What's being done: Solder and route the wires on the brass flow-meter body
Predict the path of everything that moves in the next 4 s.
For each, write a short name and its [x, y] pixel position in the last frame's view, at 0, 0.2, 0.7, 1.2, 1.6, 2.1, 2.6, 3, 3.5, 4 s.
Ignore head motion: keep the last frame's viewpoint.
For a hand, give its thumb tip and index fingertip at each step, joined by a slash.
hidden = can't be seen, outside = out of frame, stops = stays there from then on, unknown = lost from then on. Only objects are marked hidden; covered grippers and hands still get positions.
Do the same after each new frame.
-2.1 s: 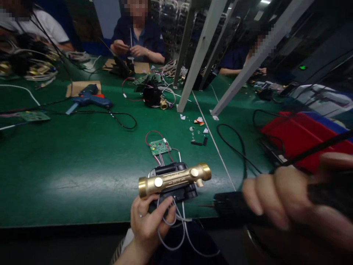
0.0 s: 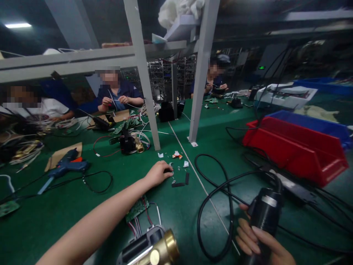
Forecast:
brass flow meter with black housing and wired circuit board: [148, 252] [148, 252] [148, 252] [148, 252] [148, 252] [147, 261] outside outside outside outside
black corded electric screwdriver: [264, 225] [262, 230] [264, 233] [264, 235] outside outside outside outside outside outside
left hand: [171, 175]/[172, 173] [171, 171]/[171, 173] outside outside outside outside outside outside outside outside
right hand: [252, 227]/[246, 205] [251, 227]/[245, 206] [255, 233]/[247, 213] [251, 233]/[249, 217] outside/[258, 249] outside outside outside outside outside

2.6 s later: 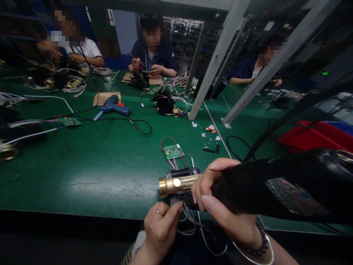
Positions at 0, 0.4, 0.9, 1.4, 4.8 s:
brass flow meter with black housing and wired circuit board: [184, 183] [185, 185] [185, 185] [181, 184] [19, 153]
black corded electric screwdriver: [268, 188] [271, 195] [276, 190] [261, 189] [265, 162]
left hand: [175, 209]/[179, 203] [175, 210]/[180, 204] [176, 209]/[180, 204] [175, 210]/[180, 203] [172, 100]/[166, 100]
right hand: [200, 196]/[206, 174] [196, 198]/[202, 173] [198, 191]/[206, 166] [182, 202]/[184, 169] unknown

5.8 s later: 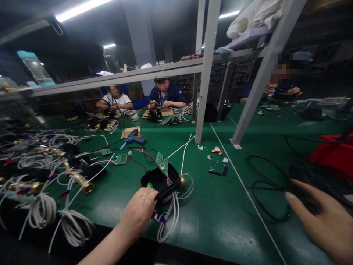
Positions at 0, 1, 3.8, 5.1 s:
brass flow meter with black housing and coiled cable: [164, 184] [163, 201] outside [196, 219]
left hand: [154, 200]/[160, 196] [156, 219]/[167, 212] [181, 194]/[191, 192] [171, 227]/[173, 215]
right hand: [272, 192]/[270, 182] [169, 192]/[171, 201] outside [234, 217]/[228, 206]

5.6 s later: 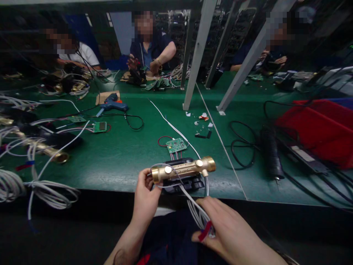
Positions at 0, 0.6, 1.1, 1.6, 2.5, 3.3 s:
left hand: [160, 182]/[153, 169] [158, 175]/[162, 176] [163, 194]/[153, 170] [172, 193]/[168, 165] [172, 191]/[169, 165] [177, 193]/[172, 168]
right hand: [197, 237]/[194, 208] [190, 199]/[181, 192] [189, 195]/[183, 192] [179, 195]/[175, 195] [187, 205]/[179, 201] [189, 199]/[181, 192]

